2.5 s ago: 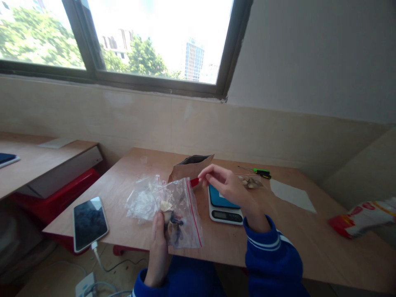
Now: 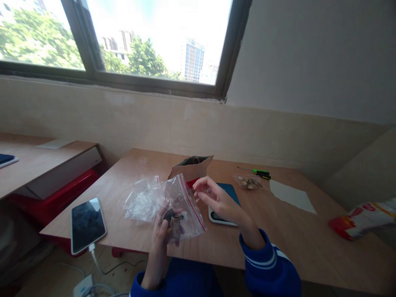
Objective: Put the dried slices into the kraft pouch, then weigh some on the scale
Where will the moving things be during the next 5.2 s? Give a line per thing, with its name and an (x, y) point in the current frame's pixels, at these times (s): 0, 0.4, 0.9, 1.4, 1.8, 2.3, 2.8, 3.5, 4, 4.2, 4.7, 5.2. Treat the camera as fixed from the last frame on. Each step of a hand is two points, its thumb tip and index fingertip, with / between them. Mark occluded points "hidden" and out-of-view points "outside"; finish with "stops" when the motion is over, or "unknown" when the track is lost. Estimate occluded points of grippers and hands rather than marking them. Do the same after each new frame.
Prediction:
clear zip bag with red seal: (181, 210) (186, 211) (185, 211) (179, 206) (179, 205) (181, 205) (183, 208) (168, 205) (169, 207) (170, 208) (167, 208) (180, 208)
left hand: (166, 218)/(167, 203) (186, 227)/(176, 203) (184, 225)/(177, 205) (176, 219)/(170, 207) (174, 219)/(170, 207) (179, 221)/(177, 209) (180, 222)/(179, 208) (161, 216)/(162, 205) (162, 217)/(163, 205) (162, 217)/(163, 206) (156, 217)/(159, 202) (167, 222)/(166, 205)
right hand: (198, 191)/(195, 190) (185, 225)/(186, 213) (186, 219)/(185, 210) (208, 179)/(206, 171) (202, 163)/(200, 152) (194, 205)/(190, 206) (190, 212)/(190, 208) (200, 158)/(197, 158) (205, 160)/(201, 161) (201, 160)/(201, 164) (203, 154)/(198, 157) (177, 226)/(171, 216)

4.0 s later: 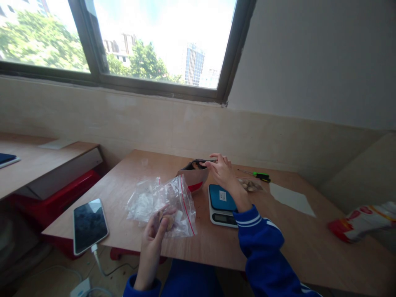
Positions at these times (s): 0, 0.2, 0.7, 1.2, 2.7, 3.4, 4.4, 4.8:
clear zip bag with red seal: (173, 208) (174, 209) (171, 208) (184, 208) (149, 202) (154, 201) stops
clear zip bag with white label: (250, 186) (250, 186) (250, 186) (250, 186) (250, 186) (250, 186) (254, 210) (247, 241)
left hand: (165, 218)/(166, 207) (165, 218)/(166, 207) (160, 218)/(162, 204) (170, 223)/(169, 206) (134, 195)/(124, 184) (158, 207)/(157, 197) (200, 208)/(201, 198) (232, 238)/(230, 241)
right hand: (207, 163)/(203, 163) (204, 162)/(203, 166) (206, 156)/(200, 159) (181, 226)/(175, 217) (198, 164)/(196, 156) (223, 165)/(219, 163) (266, 196)/(262, 194) (250, 214)/(246, 211)

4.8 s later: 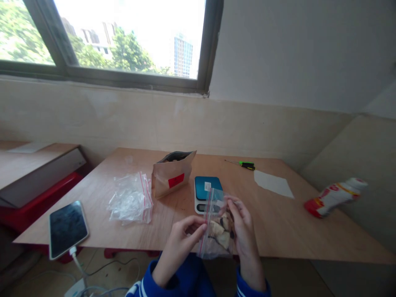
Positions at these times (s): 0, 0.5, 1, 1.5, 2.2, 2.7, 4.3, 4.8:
clear zip bag with white label: (218, 226) (194, 212) (197, 211) (210, 211) (212, 224) (207, 222) (186, 213) (175, 212)
handful of pale dried slices: hidden hidden hidden hidden hidden hidden (204, 198) (183, 155)
left hand: (208, 225)/(208, 228) (199, 217)/(195, 224) (206, 223)/(200, 232) (187, 216)/(183, 227) (200, 235)/(203, 214) (200, 229)/(196, 213) (169, 209)/(177, 205) (157, 212)/(164, 205)
right hand: (227, 201)/(225, 199) (206, 214)/(202, 209) (206, 214)/(202, 216) (232, 207)/(234, 214) (227, 206)/(228, 206) (205, 219)/(202, 209) (209, 200)/(212, 184) (186, 155)/(177, 151)

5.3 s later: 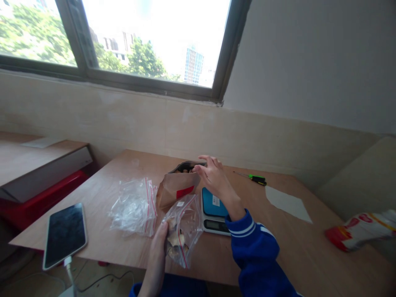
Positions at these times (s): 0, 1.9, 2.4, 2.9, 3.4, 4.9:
clear zip bag with white label: hidden (170, 216) (166, 216) (167, 218) (168, 220) (181, 210)
kraft pouch with red label: (178, 185) (178, 185) (178, 185) (178, 185) (185, 183) (188, 183)
dark-edged dried slices: hidden (201, 168) (189, 171) (186, 176) hidden hidden
pale dried slices: hidden (170, 230) (164, 230) (165, 232) (166, 233) (184, 223)
right hand: (196, 168)/(192, 172) (211, 167)/(209, 166) (198, 171)/(190, 172) (190, 170)/(185, 175) (184, 178)/(181, 179) (190, 227)/(189, 221)

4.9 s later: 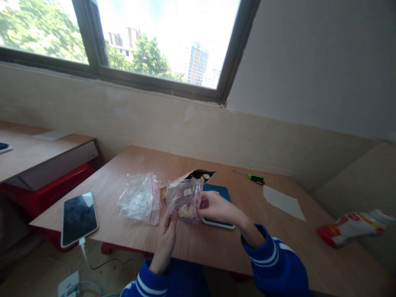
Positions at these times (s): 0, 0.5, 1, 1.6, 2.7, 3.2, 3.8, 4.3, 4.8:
clear zip bag with white label: (184, 200) hidden hidden (177, 195) (175, 196) (152, 196) (142, 196) (142, 196) hidden
kraft pouch with red label: (196, 178) (196, 178) (196, 178) (196, 178) (186, 171) (185, 177) (183, 180) (193, 180) (193, 179)
pale dried slices: (187, 212) (195, 193) (208, 166) (196, 167) (184, 165) hidden hidden hidden hidden
right hand: (192, 215)/(191, 211) (203, 190)/(200, 185) (211, 166)/(205, 163) (205, 165)/(198, 163) (191, 165)/(186, 165) (192, 164)/(187, 166) (199, 164)/(198, 164) (204, 169)/(203, 169) (196, 168)/(192, 168)

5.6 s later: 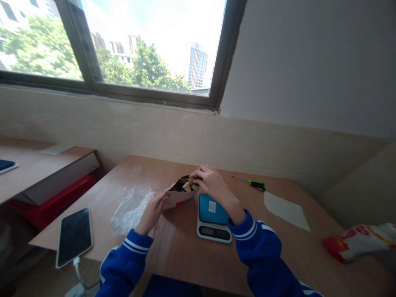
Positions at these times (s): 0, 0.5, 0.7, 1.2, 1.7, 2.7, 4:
left hand: (168, 196)/(175, 194) (168, 194)/(173, 195) (168, 196)/(175, 195) (169, 198)/(174, 187) stops
right hand: (193, 180)/(191, 179) (194, 176)/(191, 178) (189, 180)/(186, 180) (187, 185)/(187, 185) (195, 181)/(192, 181) (184, 180)/(182, 180) (180, 179)/(181, 179)

